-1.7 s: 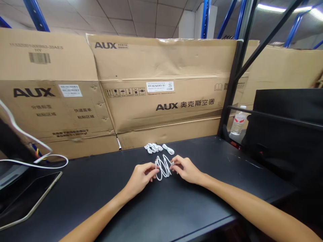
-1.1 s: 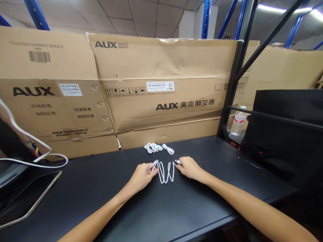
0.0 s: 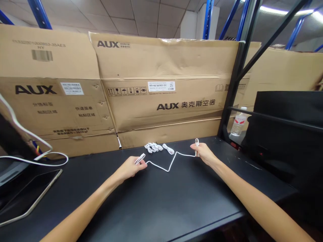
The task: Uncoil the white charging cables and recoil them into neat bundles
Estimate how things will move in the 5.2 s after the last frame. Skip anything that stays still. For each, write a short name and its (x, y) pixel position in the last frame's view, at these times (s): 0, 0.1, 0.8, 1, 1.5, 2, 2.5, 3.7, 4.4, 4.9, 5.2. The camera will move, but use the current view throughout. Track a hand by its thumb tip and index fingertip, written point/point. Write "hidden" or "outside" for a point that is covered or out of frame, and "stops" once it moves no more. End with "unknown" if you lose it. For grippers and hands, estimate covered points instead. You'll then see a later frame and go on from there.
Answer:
white charging cable: (169, 167) (169, 161) (165, 166) (164, 170) (169, 170) (168, 167) (175, 160) (164, 169) (163, 174) stops
black twist tie: hidden hidden hidden hidden hidden (144, 163) (143, 163) hidden hidden (165, 179) (163, 175)
left hand: (148, 164)/(144, 167) (146, 163)/(140, 167) (152, 159)/(148, 161) (157, 160)/(153, 161) (167, 169)/(169, 166) (163, 169)/(162, 174) (144, 164)/(144, 168) (171, 179)/(173, 175) (166, 171)/(167, 173) (167, 172)/(166, 173) (164, 169)/(163, 170)
right hand: (190, 144)/(193, 147) (193, 141)/(195, 146) (182, 150)/(184, 154) (173, 159)/(178, 163) (167, 164)/(168, 170) (167, 175)/(166, 175) (173, 165)/(175, 166) (175, 179)/(167, 175) (172, 180)/(167, 174) (170, 183)/(165, 180) (166, 178)/(162, 180)

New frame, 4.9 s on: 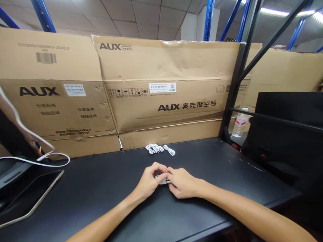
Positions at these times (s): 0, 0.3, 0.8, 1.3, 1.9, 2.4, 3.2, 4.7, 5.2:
white charging cable: (164, 180) (164, 178) (166, 184) (168, 188) (170, 193) (171, 196) (176, 182) (171, 173) (171, 173)
black twist tie: (167, 181) (165, 176) (168, 182) (170, 187) (171, 191) (171, 192) hidden (169, 175) (170, 173)
left hand: (168, 174)/(167, 174) (165, 170)/(164, 172) (165, 171)/(164, 165) (166, 173)/(166, 171) (167, 181)/(169, 182) (170, 190)/(169, 198) (167, 187)/(169, 184) (165, 184)/(163, 189) (164, 179)/(167, 180)
right hand: (171, 185)/(166, 181) (167, 179)/(163, 182) (169, 181)/(171, 184) (173, 188)/(172, 190) (173, 192)/(175, 192) (173, 197)/(176, 193) (170, 179)/(174, 186) (167, 170)/(170, 176) (168, 168)/(172, 179)

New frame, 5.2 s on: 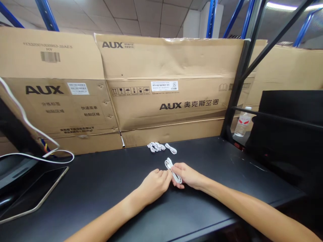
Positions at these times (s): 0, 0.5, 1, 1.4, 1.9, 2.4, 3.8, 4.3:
white charging cable: (173, 171) (171, 166) (170, 165) (172, 168) (177, 177) (171, 166) (167, 167) (146, 150)
left hand: (166, 177)/(169, 178) (167, 169)/(168, 176) (166, 169)/(168, 175) (169, 172)/(172, 178) (170, 171)/(171, 179) (170, 169)/(169, 178) (165, 172)/(160, 176) (152, 162)/(143, 149)
right hand: (170, 166)/(173, 177) (171, 170)/(169, 167) (172, 169)/(172, 187) (170, 177)/(169, 174) (173, 167)/(172, 173) (169, 174)/(171, 174) (172, 170)/(170, 156) (173, 177)/(171, 162)

